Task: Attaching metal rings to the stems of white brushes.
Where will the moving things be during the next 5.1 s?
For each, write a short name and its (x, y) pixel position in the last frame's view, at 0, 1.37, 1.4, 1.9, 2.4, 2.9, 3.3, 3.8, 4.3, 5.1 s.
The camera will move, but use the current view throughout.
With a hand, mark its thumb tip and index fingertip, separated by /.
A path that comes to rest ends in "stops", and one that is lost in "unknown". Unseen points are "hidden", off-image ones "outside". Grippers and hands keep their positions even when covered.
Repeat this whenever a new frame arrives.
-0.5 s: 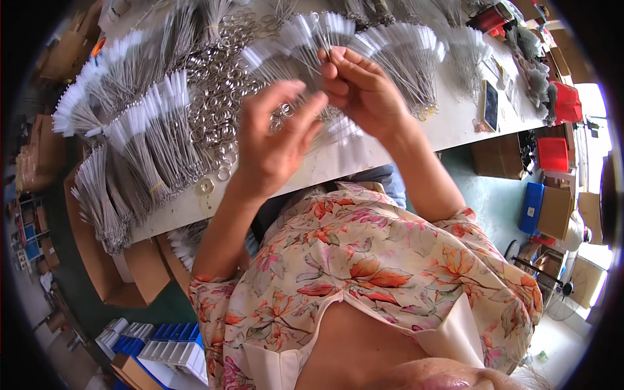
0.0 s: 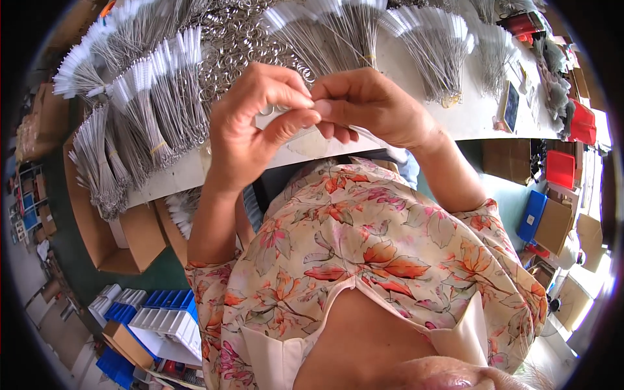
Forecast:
bunch of white wire-stem brushes: (318, 109) (318, 83) (312, 82) (282, 100) (281, 118) (236, 144) (215, 182) (209, 193) hidden hidden
metal split ring: hidden (288, 86) (290, 83) (276, 66) (267, 81) (220, 94) (243, 204) hidden hidden hidden
left hand: (322, 127)/(309, 97) (282, 100)/(278, 63) (282, 96)/(277, 59) (254, 71)/(265, 37) (246, 81)/(255, 65) (178, 103)/(208, 87) (230, 201)/(232, 202) (230, 207)/(223, 210) (153, 124)/(168, 106) (147, 22)/(143, 24)
right hand: (320, 111)/(317, 122) (326, 83)/(311, 95) (324, 73)/(308, 83) (298, 83)/(296, 81) (285, 86)/(282, 87) (241, 131)/(239, 118) (284, 117)/(277, 110) (284, 129)/(281, 125) (303, 77)/(299, 76) outside

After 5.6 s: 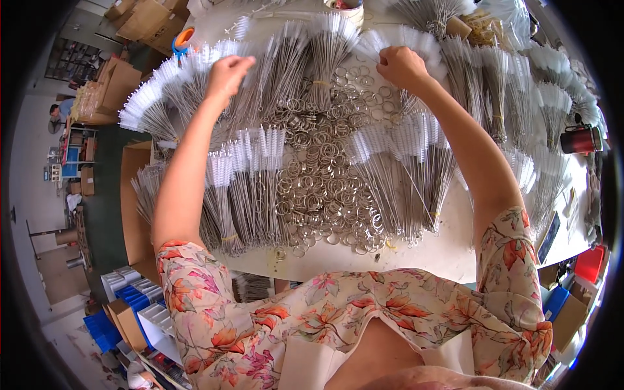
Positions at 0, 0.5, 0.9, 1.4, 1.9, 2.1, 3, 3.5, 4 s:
second bunch of white wire-stem brushes: hidden (402, 10) (477, 37) (489, 37) (541, 107) (536, 123) (452, 185) (405, 252) (379, 255)
single white wire-stem brush: hidden hidden (234, 36) (223, 71) (200, 149) (215, 144) (406, 158) hidden hidden
left hand: (244, 61)/(240, 64) (258, 74)/(254, 78) (234, 58)/(233, 60) (214, 95)/(224, 92) (207, 182)/(222, 180) (220, 178)/(235, 177) (408, 209)/(417, 195) (394, 242)/(399, 241) (377, 260)/(379, 252)
right hand: (381, 66)/(384, 64) (404, 34)/(404, 33) (476, 53)/(478, 53) (487, 53)/(488, 53) (533, 113)/(537, 112) (532, 133)/(536, 127) (444, 197)/(429, 182) (429, 210)/(419, 207) (390, 252)/(389, 252)

